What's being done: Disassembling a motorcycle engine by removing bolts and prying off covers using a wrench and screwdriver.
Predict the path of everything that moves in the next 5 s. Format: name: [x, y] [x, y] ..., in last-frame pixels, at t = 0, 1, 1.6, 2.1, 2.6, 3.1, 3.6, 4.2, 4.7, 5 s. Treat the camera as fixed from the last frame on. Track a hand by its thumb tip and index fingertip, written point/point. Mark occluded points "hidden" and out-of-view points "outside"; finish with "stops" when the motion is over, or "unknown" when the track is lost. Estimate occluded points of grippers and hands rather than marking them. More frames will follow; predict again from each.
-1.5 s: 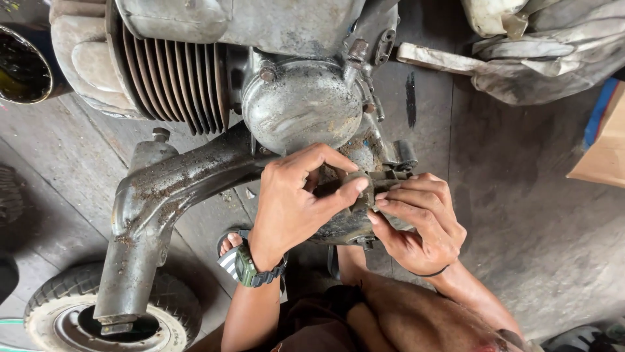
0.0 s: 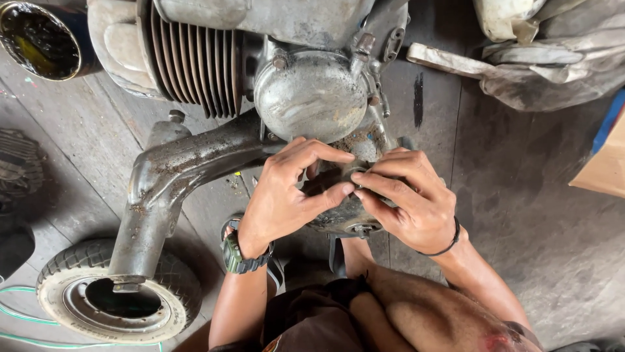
grey metal scooter engine: [298, 86] [287, 126] [288, 145] [272, 138] [275, 144] [284, 144] [285, 142] [286, 134] [282, 146] [284, 139]
left hand: [348, 192]/[349, 162] [345, 190]/[350, 170] [356, 196]/[356, 180] [351, 197]/[348, 169] [345, 194]/[348, 172] [342, 192]/[353, 173] [351, 196]/[357, 177] [354, 200]/[355, 178] stops
right hand: [354, 188]/[356, 177] [377, 201]/[369, 192] [361, 203]/[355, 194] [358, 203]/[345, 201] [359, 196]/[353, 194] [362, 200]/[354, 200] [365, 197]/[355, 198] [361, 185]/[368, 190] [366, 198]/[353, 204] [365, 189]/[363, 194]

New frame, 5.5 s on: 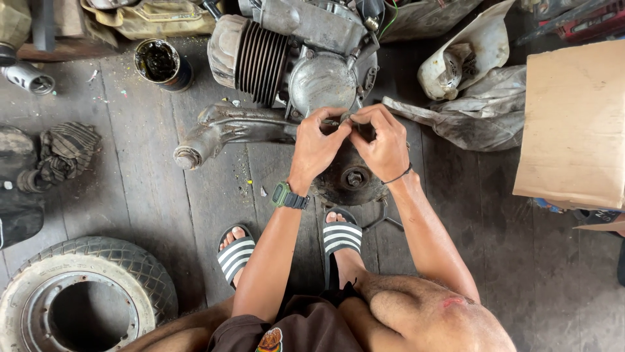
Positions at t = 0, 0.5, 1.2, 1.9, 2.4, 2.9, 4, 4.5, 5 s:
grey metal scooter engine: [311, 80] [313, 76] [319, 87] [317, 101] [318, 88] stops
left hand: [347, 122]/[346, 111] [348, 124]/[345, 113] [346, 147]/[346, 132] [346, 172]/[351, 151] [348, 149]/[348, 133] [337, 138]/[349, 129] [334, 140]/[347, 128] stops
right hand: [348, 125]/[353, 120] [349, 129]/[350, 121] [347, 149]/[347, 142] [347, 166]/[349, 165] [349, 143]/[352, 144] [350, 138]/[359, 142] [344, 150]/[359, 154] [344, 150]/[363, 157] [345, 144]/[355, 144]

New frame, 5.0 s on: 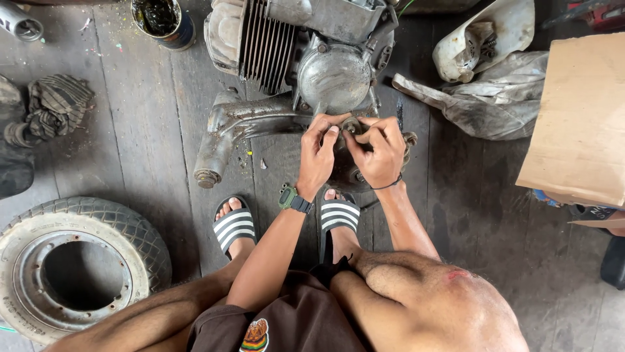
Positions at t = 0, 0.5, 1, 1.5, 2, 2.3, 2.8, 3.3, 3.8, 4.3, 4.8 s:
grey metal scooter engine: [320, 70] [320, 72] [322, 72] [323, 72] [318, 76] [316, 76] [317, 71] [321, 76] [324, 80] [320, 79] [297, 124]
Y-shaped socket wrench: [374, 202] [374, 202] [374, 202] [374, 202] [374, 202] [374, 202] [386, 197] [431, 219] [353, 176] [363, 184] [376, 228]
left hand: [335, 129]/[350, 118] [334, 129]/[350, 117] [333, 130]/[348, 117] [336, 133]/[350, 121] [341, 141]/[352, 123] [354, 152]/[351, 128] [365, 157]/[352, 130] [369, 158]/[357, 131] [366, 153]/[358, 129] [366, 156]/[358, 134] [366, 179]/[364, 169]
right hand: [347, 132]/[357, 133] [346, 132]/[353, 122] [344, 131]/[352, 125] [347, 134]/[353, 129] [351, 141]/[357, 132] [418, 169]/[422, 159] [378, 208]/[380, 199] [423, 201]/[428, 214] [358, 169]/[359, 161] [365, 175]/[363, 169] [371, 210]/[371, 209]

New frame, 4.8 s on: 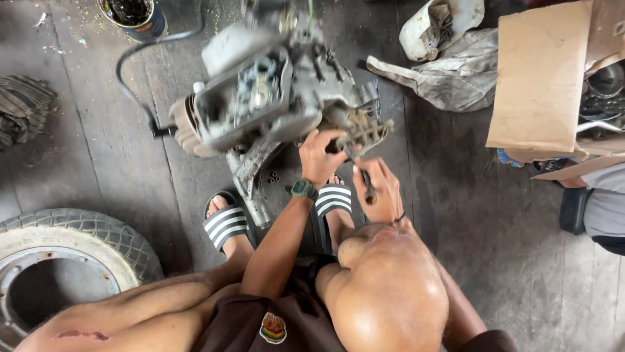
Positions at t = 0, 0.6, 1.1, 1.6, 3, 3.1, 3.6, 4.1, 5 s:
grey metal scooter engine: [278, 98] [279, 103] [282, 104] [273, 99] [301, 97] [301, 97] [290, 104] [277, 102] [287, 83]
Y-shaped socket wrench: [363, 174] [373, 175] [374, 168] [366, 162] [382, 162] [386, 163] [394, 138] [380, 151] [377, 150]
left hand: [350, 143]/[346, 132] [358, 139]/[354, 128] [350, 137]/[355, 123] [343, 124]/[353, 111] [272, 130]/[270, 122] [191, 129]/[183, 121] [150, 132]/[166, 116] [119, 85]/[142, 77] [120, 40]/[144, 56]
right hand: [357, 166]/[357, 165] [365, 161]/[369, 159] [366, 154]/[369, 147] [358, 145]/[359, 141] [375, 152]/[375, 144] [379, 154]/[375, 147] [394, 138]/[401, 121] [373, 152]/[385, 139] [356, 149]/[372, 136]

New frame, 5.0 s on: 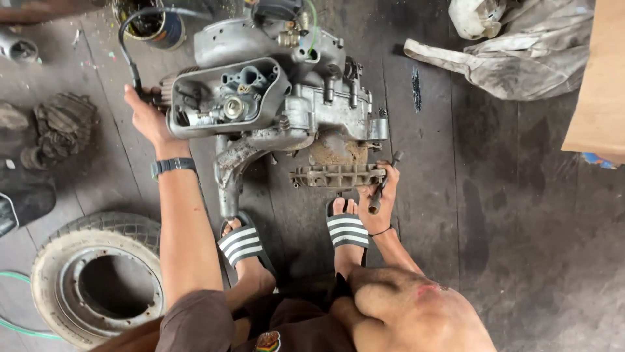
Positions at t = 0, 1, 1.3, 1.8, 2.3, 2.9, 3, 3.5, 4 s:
grey metal scooter engine: [278, 112] [253, 107] [250, 121] [256, 127] [267, 118] [258, 97] [255, 95] [247, 107] [251, 100]
Y-shaped socket wrench: [384, 182] [355, 150] [356, 172] [382, 190] [397, 175] [373, 150] [375, 147] [375, 154] [375, 167]
left hand: [121, 80]/[148, 89] [83, 112]/[115, 124] [89, 136]/[97, 123] [232, 151]/[231, 142] [337, 159]/[321, 134] [336, 152]/[319, 140] [335, 151]/[317, 140] [334, 158]/[314, 147] [334, 166]/[313, 153]
right hand: [360, 179]/[378, 165] [325, 154]/[330, 138] [332, 166]/[353, 137] [377, 187]/[379, 171] [386, 169]/[398, 152] [353, 142]/[379, 122] [353, 143]/[381, 122] [358, 148]/[384, 128] [358, 163]/[371, 140]

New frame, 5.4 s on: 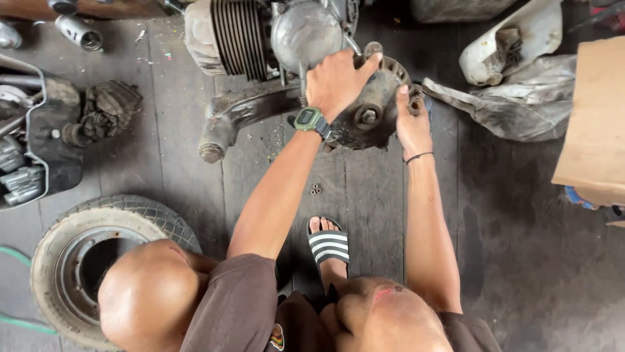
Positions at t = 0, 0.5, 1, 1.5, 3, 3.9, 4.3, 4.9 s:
grey metal scooter engine: [301, 44] [304, 45] [296, 49] [299, 65] [318, 41] [315, 53] [308, 67] [302, 56]
Y-shaped socket wrench: [416, 100] [412, 99] [413, 97] [447, 141] [456, 107] [377, 157] [334, 132] [307, 129]
left hand: [375, 59]/[348, 75] [371, 58]/[349, 74] [366, 53]/[344, 72] [358, 50]/[345, 48] [356, 66]/[341, 53] [304, 63]/[322, 54] [306, 101]/[309, 91] [308, 94]/[314, 91]
right hand: [403, 90]/[403, 95] [399, 90]/[406, 92] [397, 84]/[400, 91] [436, 140]/[454, 126] [447, 94]/[451, 89] [366, 149]/[369, 136] [324, 107]/[329, 106] [308, 99]/[311, 99]

